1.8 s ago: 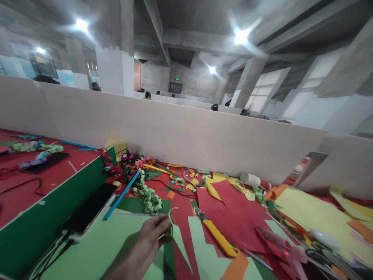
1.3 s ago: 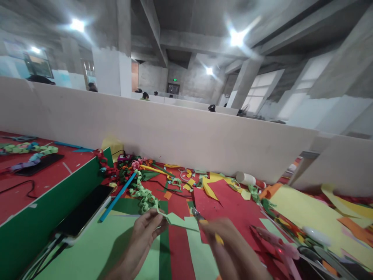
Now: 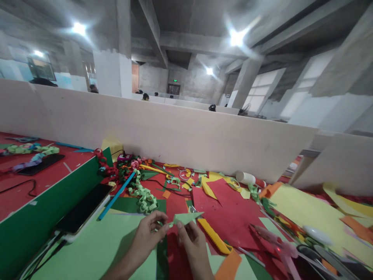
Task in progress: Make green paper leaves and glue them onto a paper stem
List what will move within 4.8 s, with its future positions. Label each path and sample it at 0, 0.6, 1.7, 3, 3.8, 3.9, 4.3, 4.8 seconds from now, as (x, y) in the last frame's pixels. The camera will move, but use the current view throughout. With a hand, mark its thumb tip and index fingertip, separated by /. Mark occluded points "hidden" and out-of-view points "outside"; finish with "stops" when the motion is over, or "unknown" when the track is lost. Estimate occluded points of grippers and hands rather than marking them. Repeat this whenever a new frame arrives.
light green paper leaf: (186, 218) (181, 200) (183, 198) (186, 202) (180, 200) (180, 200) (180, 200) (176, 200)
left hand: (171, 224)/(168, 222) (137, 184)/(143, 183) (138, 185)/(136, 183) (164, 219)/(168, 208) (168, 214)/(165, 218) (168, 212)/(165, 217) (169, 211)/(165, 215) (168, 211)/(164, 210)
right hand: (178, 221)/(179, 231) (177, 197)/(174, 206) (175, 198)/(174, 202) (175, 206)/(174, 213) (172, 203)/(174, 214) (172, 204)/(174, 214) (173, 203)/(175, 215) (170, 204)/(171, 214)

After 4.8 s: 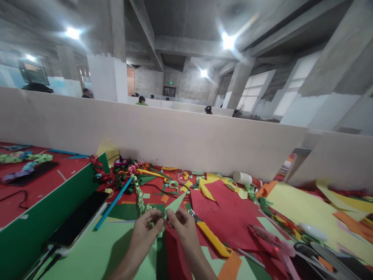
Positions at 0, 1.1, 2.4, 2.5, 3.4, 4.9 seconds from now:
light green paper leaf: (174, 205) (185, 205) (186, 208) (186, 208) (185, 205) (180, 207)
left hand: (166, 217)/(163, 215) (164, 223)/(166, 215) (164, 223)/(168, 216) (165, 223)/(169, 218) (165, 227)/(172, 231) (168, 220)/(167, 217)
right hand: (167, 210)/(169, 220) (175, 210)/(180, 222) (177, 213)/(175, 218) (176, 213)/(175, 219) (177, 211)/(177, 218) (173, 213)/(177, 221)

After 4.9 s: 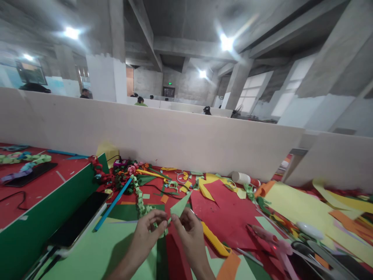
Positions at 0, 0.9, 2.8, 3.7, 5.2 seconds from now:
light green paper leaf: (180, 207) (172, 199) (181, 207) stops
pink hot glue gun: (276, 243) (276, 243) (198, 240) stops
left hand: (168, 219)/(167, 217) (167, 216)/(166, 216) (168, 219)/(163, 228) stops
right hand: (173, 213)/(177, 221) (179, 216)/(176, 214) (194, 247)/(185, 238) (190, 252)/(186, 239) (194, 247)/(189, 242)

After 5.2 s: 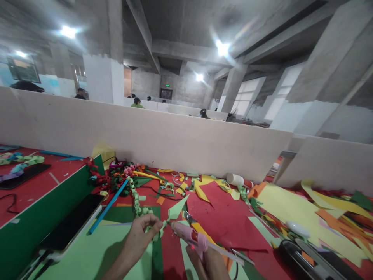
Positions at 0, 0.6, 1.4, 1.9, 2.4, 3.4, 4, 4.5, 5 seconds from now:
light green paper leaf: (177, 208) (177, 209) (174, 205) (173, 204) (178, 209) (179, 217) (178, 218) (181, 218) (190, 227)
pink hot glue gun: (192, 237) (192, 237) (212, 235) (259, 239) (257, 237) stops
left hand: (164, 219)/(158, 229) (165, 220)/(159, 229) (162, 217)/(158, 227) (160, 216)/(159, 226) (165, 221)/(161, 231) (165, 225)/(159, 235) (165, 227)/(162, 225) (163, 227)/(164, 228) (162, 227)/(166, 228)
right hand: (188, 247)/(184, 242) (187, 246)/(181, 237) (201, 245)/(196, 241) (253, 241)/(251, 242) (197, 235)/(193, 228) (177, 216)/(180, 232) (175, 218)/(179, 233) (178, 219)/(178, 233) (183, 227)/(178, 225)

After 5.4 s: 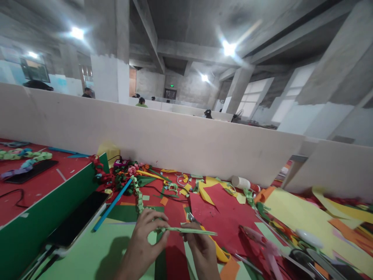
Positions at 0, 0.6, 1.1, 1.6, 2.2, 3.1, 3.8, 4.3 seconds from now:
light green paper leaf: (194, 232) (203, 243) (202, 248) (203, 239) (197, 229) (184, 229) (181, 233) (185, 223)
left hand: (166, 228)/(169, 230) (171, 238)/(175, 228) (170, 233)/(172, 232) (170, 231)/(172, 230) (167, 228)/(170, 232) (170, 234)/(172, 225) (171, 233)/(171, 236) (170, 237)/(170, 224)
right hand: (187, 232)/(182, 227) (181, 236)/(181, 235) (182, 236)/(181, 235) (182, 233)/(182, 232) (183, 228)/(180, 234) (187, 226)/(181, 225) (184, 229)/(185, 240) (186, 225)/(187, 235)

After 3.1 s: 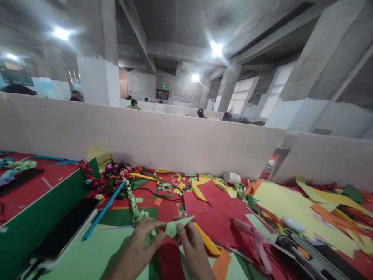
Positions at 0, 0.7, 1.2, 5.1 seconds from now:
green curly paper chain stem: (135, 212) (135, 212) (135, 211) (139, 202)
left hand: (163, 233)/(165, 224) (163, 232)/(164, 235) (163, 236)/(163, 223) unknown
right hand: (178, 223)/(174, 223) (176, 226)/(177, 237) (178, 222)/(179, 232) unknown

